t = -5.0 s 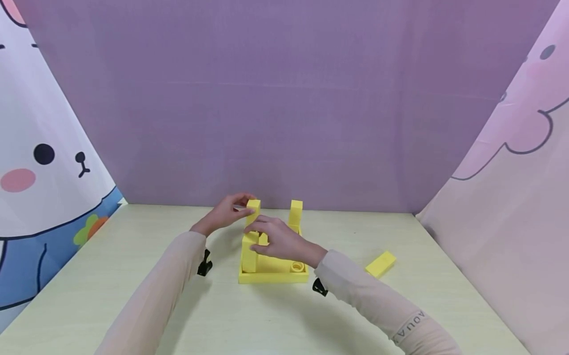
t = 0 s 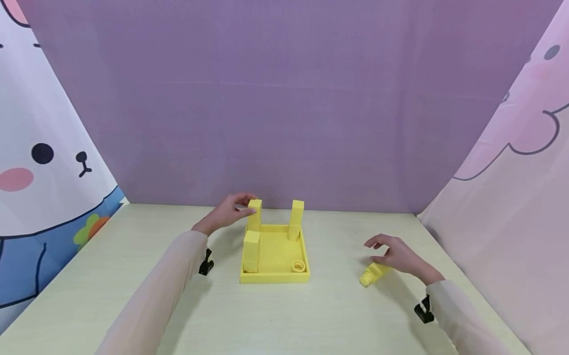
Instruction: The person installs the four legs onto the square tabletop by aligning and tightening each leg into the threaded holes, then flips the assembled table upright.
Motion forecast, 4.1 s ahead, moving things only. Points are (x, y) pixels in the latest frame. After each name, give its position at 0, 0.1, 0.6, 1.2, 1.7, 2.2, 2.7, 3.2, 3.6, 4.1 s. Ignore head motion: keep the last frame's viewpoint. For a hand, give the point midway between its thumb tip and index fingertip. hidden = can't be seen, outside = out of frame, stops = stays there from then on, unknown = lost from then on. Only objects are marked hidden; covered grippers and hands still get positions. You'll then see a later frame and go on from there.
right hand: (367, 254) (371, 255) (385, 255) (388, 259) (388, 260) (388, 262) (387, 263) (388, 261) (386, 258) (383, 257)

